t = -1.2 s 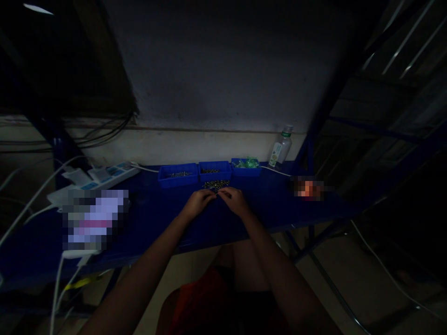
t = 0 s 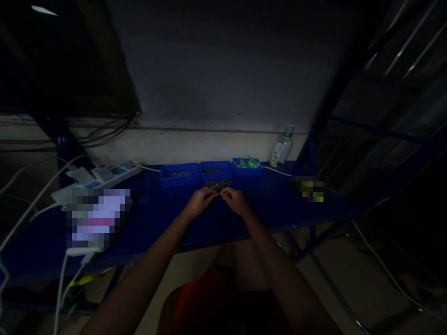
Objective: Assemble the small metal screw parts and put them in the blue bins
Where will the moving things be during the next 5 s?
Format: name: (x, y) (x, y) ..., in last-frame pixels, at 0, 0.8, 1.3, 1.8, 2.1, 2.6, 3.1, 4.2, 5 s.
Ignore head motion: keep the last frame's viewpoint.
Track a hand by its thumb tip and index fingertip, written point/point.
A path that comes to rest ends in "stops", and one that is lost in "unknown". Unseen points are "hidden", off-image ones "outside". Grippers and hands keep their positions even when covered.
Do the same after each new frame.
left hand: (217, 195)/(219, 196) (219, 197)/(219, 196) (215, 193)/(216, 191) (214, 192)/(215, 191) (218, 196)/(218, 194) (215, 197)/(216, 198) (198, 179)/(195, 177) (208, 191)/(209, 192) (216, 196)/(217, 196)

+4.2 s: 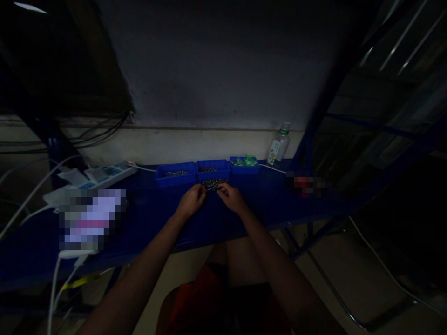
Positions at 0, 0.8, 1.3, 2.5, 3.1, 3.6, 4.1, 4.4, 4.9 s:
left hand: (205, 190)/(206, 192) (212, 195)/(214, 195) (213, 198)/(214, 198) (213, 196)/(215, 196) (213, 195)/(214, 195) (209, 196)/(209, 194) (214, 197)/(214, 196) (212, 194)/(212, 194) (216, 198)/(217, 195)
right hand: (219, 192)/(217, 188) (219, 194)/(218, 192) (218, 197)/(212, 196) (217, 194)/(215, 195) (218, 195)/(216, 195) (216, 195)/(216, 196) (217, 195)/(216, 196) (219, 192)/(218, 192) (218, 197)/(216, 198)

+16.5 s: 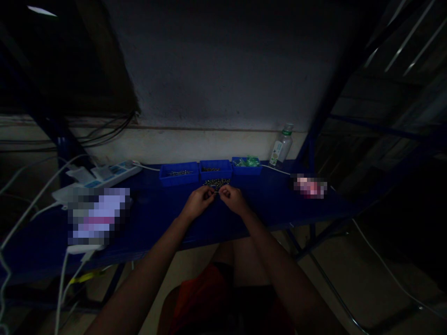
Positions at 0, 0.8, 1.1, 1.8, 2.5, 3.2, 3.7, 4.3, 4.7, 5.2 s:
small metal screw: (217, 193) (210, 181) hidden hidden hidden hidden hidden hidden hidden hidden
left hand: (215, 195)/(215, 193) (210, 182)/(209, 180) (209, 167)/(205, 164) (211, 207)/(217, 196) (209, 194)/(213, 193) (214, 197)/(216, 197) (215, 196)/(216, 199) (214, 194)/(216, 194) (213, 196)/(216, 191) (215, 197)/(217, 198)

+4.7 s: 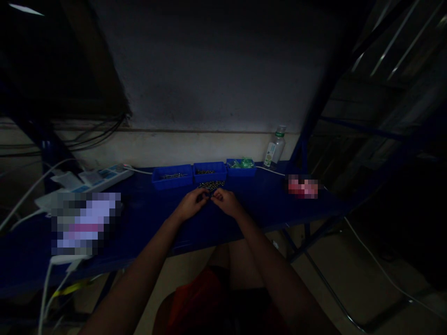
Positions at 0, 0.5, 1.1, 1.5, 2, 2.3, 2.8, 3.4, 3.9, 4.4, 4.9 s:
left hand: (208, 200)/(210, 194) (209, 200)/(211, 201) (210, 199)/(211, 202) (210, 202)/(209, 203) (211, 199)/(210, 199) (210, 199)/(210, 198) (208, 200)/(209, 197) (211, 200)/(212, 200) stops

